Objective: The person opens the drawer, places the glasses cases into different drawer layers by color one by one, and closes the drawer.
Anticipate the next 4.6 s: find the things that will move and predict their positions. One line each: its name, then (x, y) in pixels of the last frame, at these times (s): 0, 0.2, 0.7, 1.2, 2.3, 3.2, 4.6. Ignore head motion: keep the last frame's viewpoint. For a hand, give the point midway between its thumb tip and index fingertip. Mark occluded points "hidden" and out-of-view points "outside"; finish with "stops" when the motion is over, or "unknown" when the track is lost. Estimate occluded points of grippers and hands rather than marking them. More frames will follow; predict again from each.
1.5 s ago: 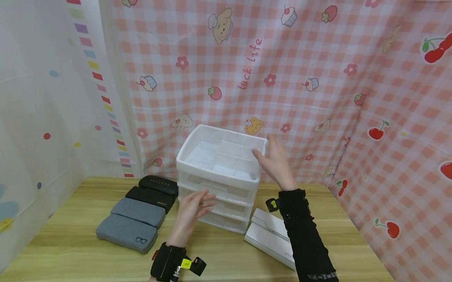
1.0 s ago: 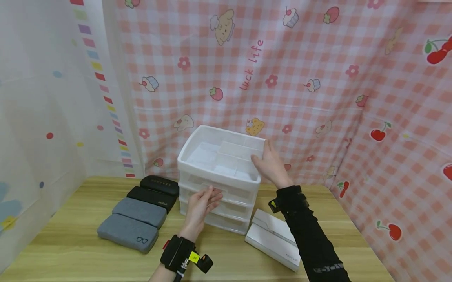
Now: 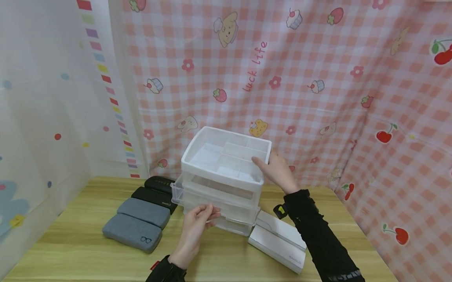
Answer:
clear plastic drawer: (215, 197) (215, 198) (212, 205) (209, 212) stops
gray case with glasses logo: (132, 233) (132, 233) (132, 233) (132, 233) (132, 234) (131, 235) (141, 166)
left hand: (214, 202) (214, 203) (211, 213) (212, 224) (149, 229) (141, 224) (146, 164)
right hand: (254, 153) (252, 160) (259, 162) stops

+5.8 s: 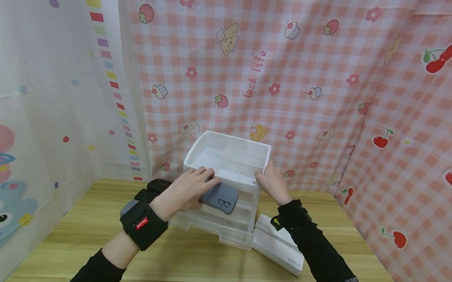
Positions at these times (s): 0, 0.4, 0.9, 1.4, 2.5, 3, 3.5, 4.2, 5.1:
plain gray glasses case: (143, 214) (143, 214) (143, 214) (143, 214) (143, 214) (145, 215) (145, 216) (143, 219) (139, 179)
left hand: (212, 191) (212, 199) (212, 195) (209, 196) (155, 194) (155, 213) (156, 214) (155, 216) (150, 179)

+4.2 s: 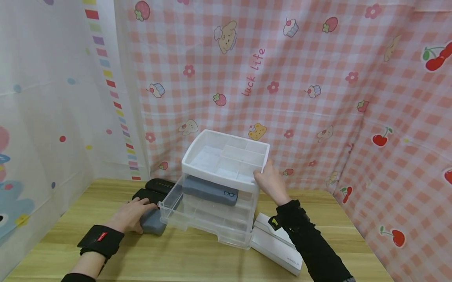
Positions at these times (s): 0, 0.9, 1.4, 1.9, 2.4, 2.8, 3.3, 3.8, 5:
plain gray glasses case: (141, 219) (136, 179) (158, 169) (194, 182) (206, 200) (203, 206) (202, 206) (202, 206) (205, 197)
left hand: (153, 216) (147, 179) (170, 170) (203, 184) (216, 200) (212, 204) (210, 207) (213, 210) (208, 222)

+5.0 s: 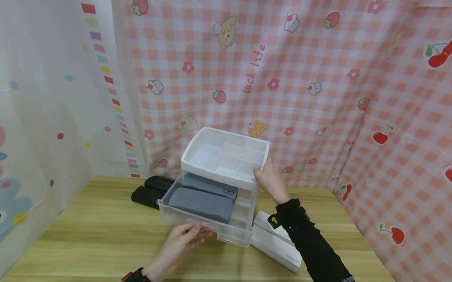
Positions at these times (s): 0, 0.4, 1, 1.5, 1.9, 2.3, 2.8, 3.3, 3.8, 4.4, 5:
clear plastic drawer: (208, 213) (210, 208) (215, 195) (219, 190) stops
clear plastic drawer: (218, 208) (218, 208) (218, 208) (218, 208) (218, 208) (218, 208) (217, 206) (217, 206) (216, 210) (213, 214) (209, 220)
left hand: (207, 220) (213, 214) (214, 196) (219, 187) (217, 187) (217, 201) (213, 199) (213, 200) (212, 205) (208, 216) (203, 225)

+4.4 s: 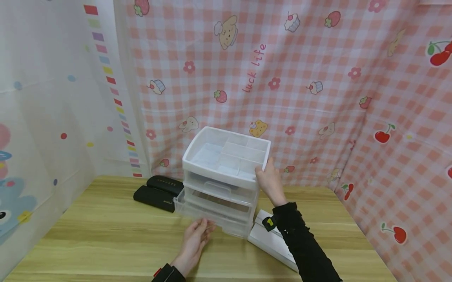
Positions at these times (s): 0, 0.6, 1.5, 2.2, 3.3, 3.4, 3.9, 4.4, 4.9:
clear plastic drawer: (214, 213) (211, 219) (210, 222) stops
black rectangular glasses case: (157, 199) (157, 199) (157, 199) (157, 199) (156, 199) (156, 200) (152, 206) (140, 197) (142, 182)
left hand: (209, 215) (205, 224) (202, 231) (176, 241) (163, 195) (163, 196) (163, 204) (152, 193) (155, 180)

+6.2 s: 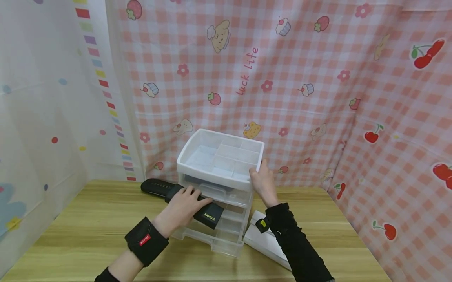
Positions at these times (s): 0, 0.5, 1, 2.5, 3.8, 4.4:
black rectangular glasses case: (194, 208) (200, 214) (204, 215) (207, 204) stops
left hand: (203, 203) (208, 211) (209, 213) (196, 197) (174, 191) (169, 192)

